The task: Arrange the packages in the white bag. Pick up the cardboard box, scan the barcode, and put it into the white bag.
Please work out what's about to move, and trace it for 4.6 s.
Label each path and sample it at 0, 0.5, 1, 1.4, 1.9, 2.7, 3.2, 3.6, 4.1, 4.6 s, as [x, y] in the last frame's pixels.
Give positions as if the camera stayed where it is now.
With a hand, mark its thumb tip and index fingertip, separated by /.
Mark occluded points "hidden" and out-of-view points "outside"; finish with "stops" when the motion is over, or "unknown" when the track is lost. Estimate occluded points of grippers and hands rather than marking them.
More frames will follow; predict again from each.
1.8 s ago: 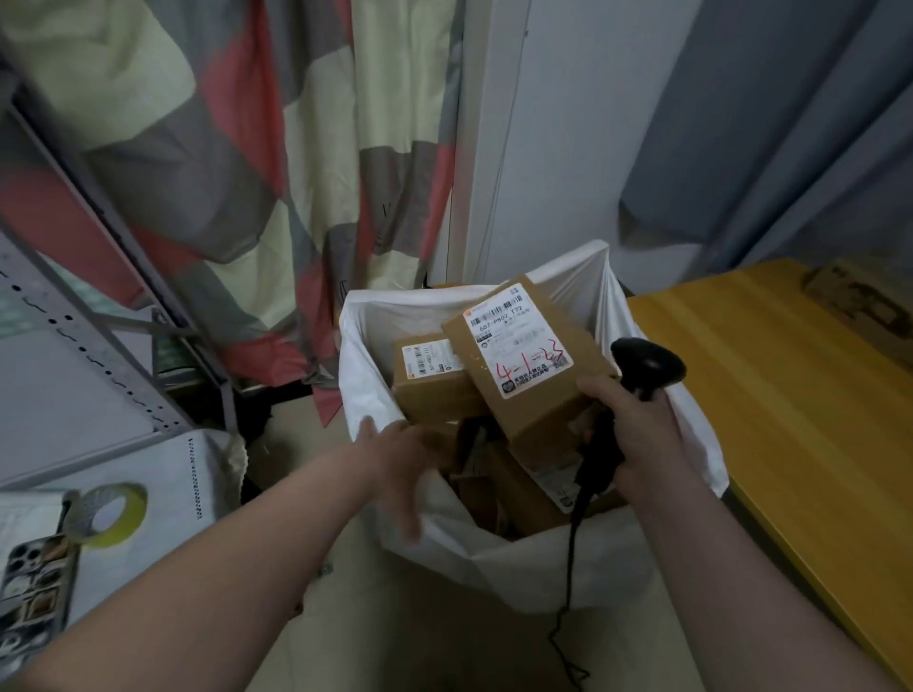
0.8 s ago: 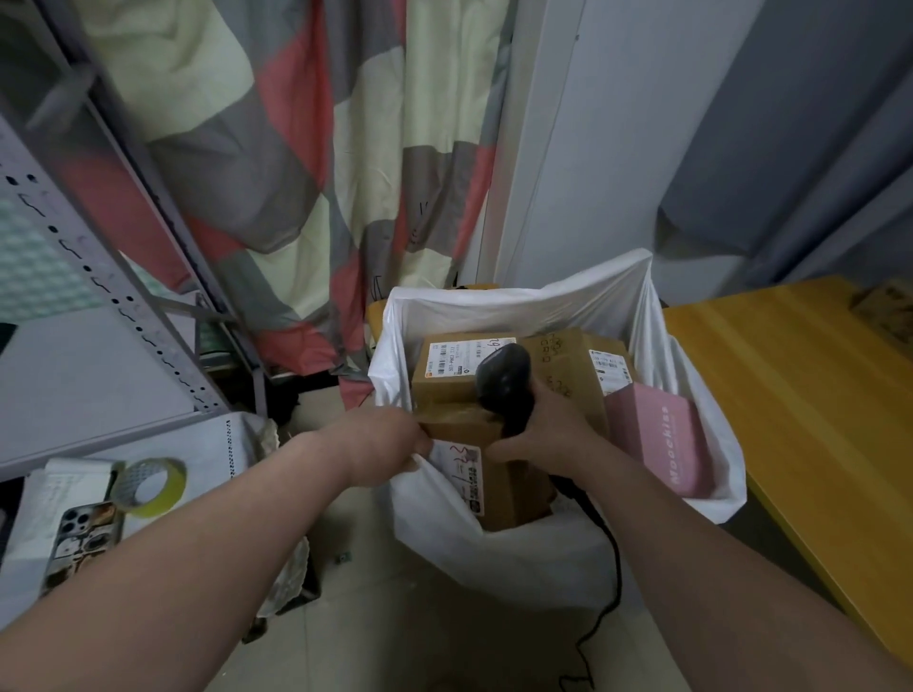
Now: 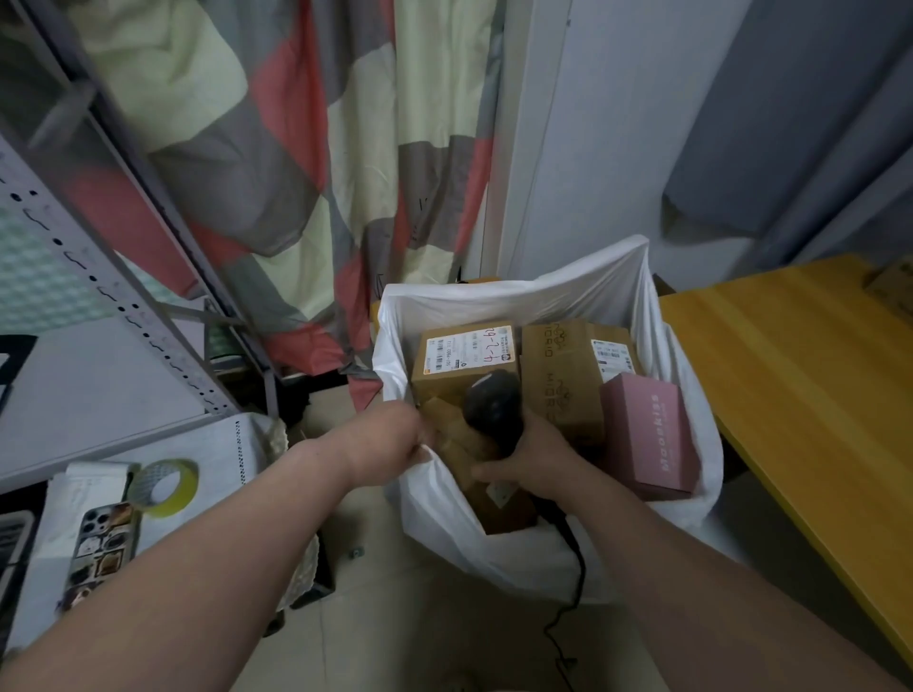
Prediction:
black barcode scanner: [504, 424] [676, 431] [736, 455] [735, 449] [778, 461] outside outside outside outside outside
small cardboard box with square sticker: [476, 468] [533, 424] stops
long cardboard box with cartoon print: [893, 290] [893, 290] [893, 290] [893, 290] [893, 290] [893, 290] [893, 290] outside outside outside
large white bag: [545, 435] [547, 440] [556, 446] [555, 478] [556, 445] [480, 349] stops
left hand: [430, 445]/[429, 449] [444, 424]/[420, 380] [435, 429]/[452, 392] [439, 420]/[451, 420] [447, 448]/[464, 430] outside outside outside outside/[905, 270] outside
right hand: [468, 469]/[481, 407] [637, 437]/[665, 417] [701, 457]/[726, 446] [706, 441]/[730, 432] [735, 484]/[774, 460] outside outside outside outside outside

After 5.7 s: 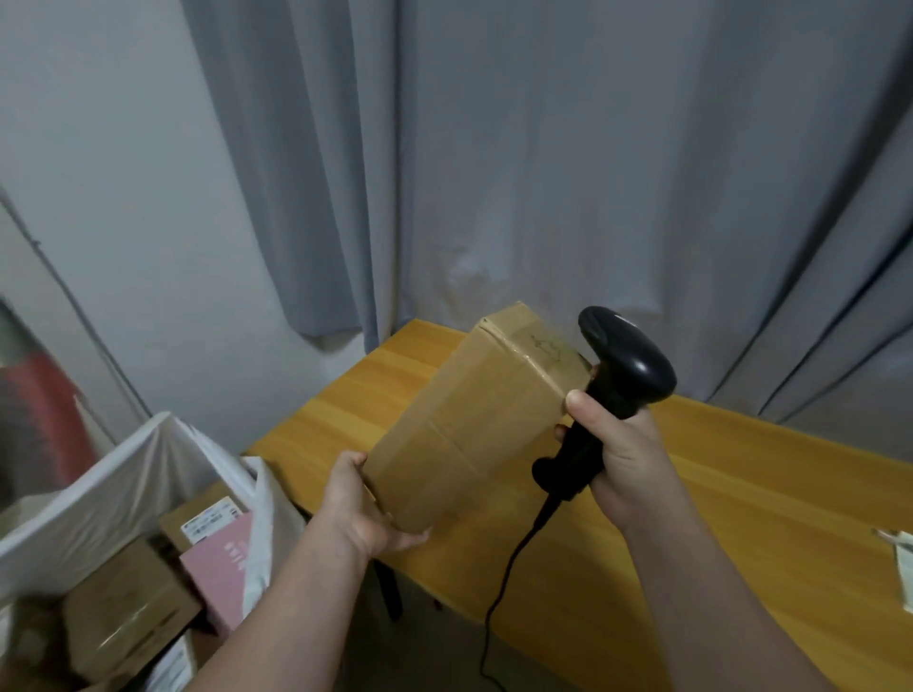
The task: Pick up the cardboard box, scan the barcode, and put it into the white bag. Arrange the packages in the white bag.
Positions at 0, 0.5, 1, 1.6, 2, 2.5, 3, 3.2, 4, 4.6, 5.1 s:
black barcode scanner: [609, 391] [567, 391] [528, 394] [475, 450] [467, 451] [407, 452] [271, 483] [230, 487] [189, 539] [263, 566] [290, 587]
long cardboard box with cartoon print: [475, 417] [446, 376] [367, 354] [386, 384] [366, 396] [325, 406] [238, 444] [191, 451] [28, 589] [113, 547] [99, 591]
large white bag: [150, 564] [150, 564] [150, 564] [150, 564] [150, 564] [150, 564] [150, 564] [150, 564] [155, 676] [161, 680] [174, 673]
left hand: [377, 456]/[400, 466] [381, 485]/[308, 385] [317, 438]/[327, 403] [332, 456]/[327, 403] [360, 514]/[335, 423] [248, 489]/[283, 442] [142, 525]/[186, 472] [73, 539]/[151, 479] outside [87, 574]/[60, 542] [77, 617]/[64, 543]
right hand: [549, 404]/[568, 378] [527, 351]/[544, 348] [480, 355]/[505, 357] [409, 442]/[448, 415] [398, 446]/[431, 414] [362, 492]/[362, 465] [264, 541]/[251, 528] [223, 545]/[212, 536] [157, 572]/[174, 570] [232, 601]/[257, 579] [249, 622]/[289, 588]

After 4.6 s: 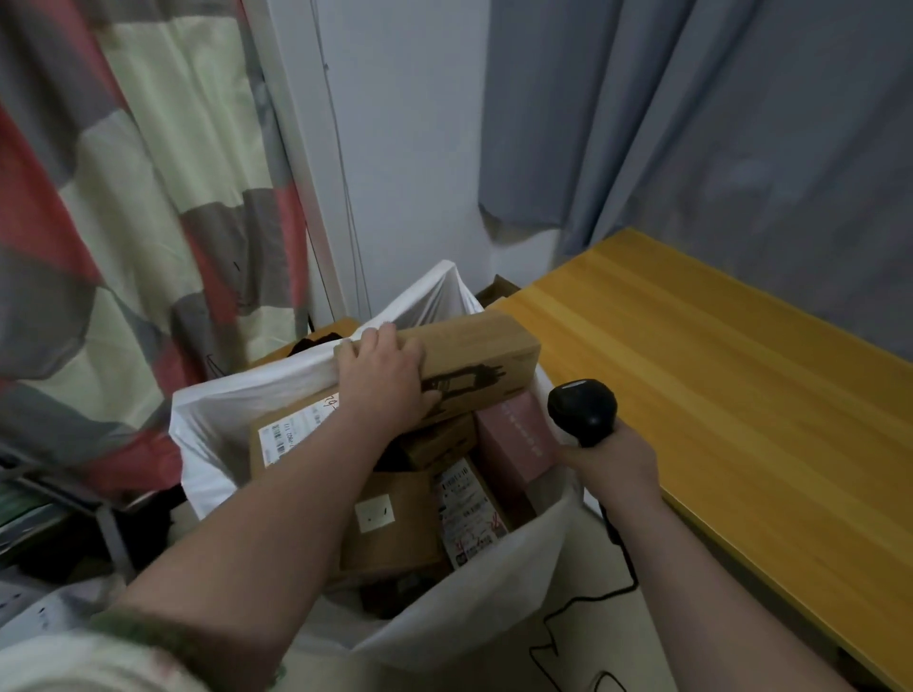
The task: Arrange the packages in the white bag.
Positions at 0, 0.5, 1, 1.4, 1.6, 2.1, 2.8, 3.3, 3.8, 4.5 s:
black barcode scanner: [588, 427] [598, 451] [614, 464] [606, 452] [603, 442] [599, 440] [641, 433] outside outside outside
long cardboard box with cartoon print: [449, 368] [450, 401] [510, 391] [453, 443] [440, 438] [440, 415] [454, 424] [454, 424] hidden hidden
large white bag: [382, 478] [388, 476] [391, 478] [385, 478] [385, 474] [366, 476] [436, 437] [436, 437] [436, 437] hidden
left hand: [441, 384]/[415, 351] [454, 416]/[415, 353] [525, 452]/[469, 370] [466, 523]/[422, 421] [480, 468]/[413, 401] [490, 464]/[422, 394] [521, 404]/[502, 420] [795, 443]/[786, 424] outside outside
right hand: [558, 446]/[577, 435] [564, 467]/[587, 452] [580, 479]/[601, 454] [575, 459]/[606, 440] [571, 459]/[603, 431] [561, 456]/[584, 428] [601, 434]/[614, 424] outside outside outside

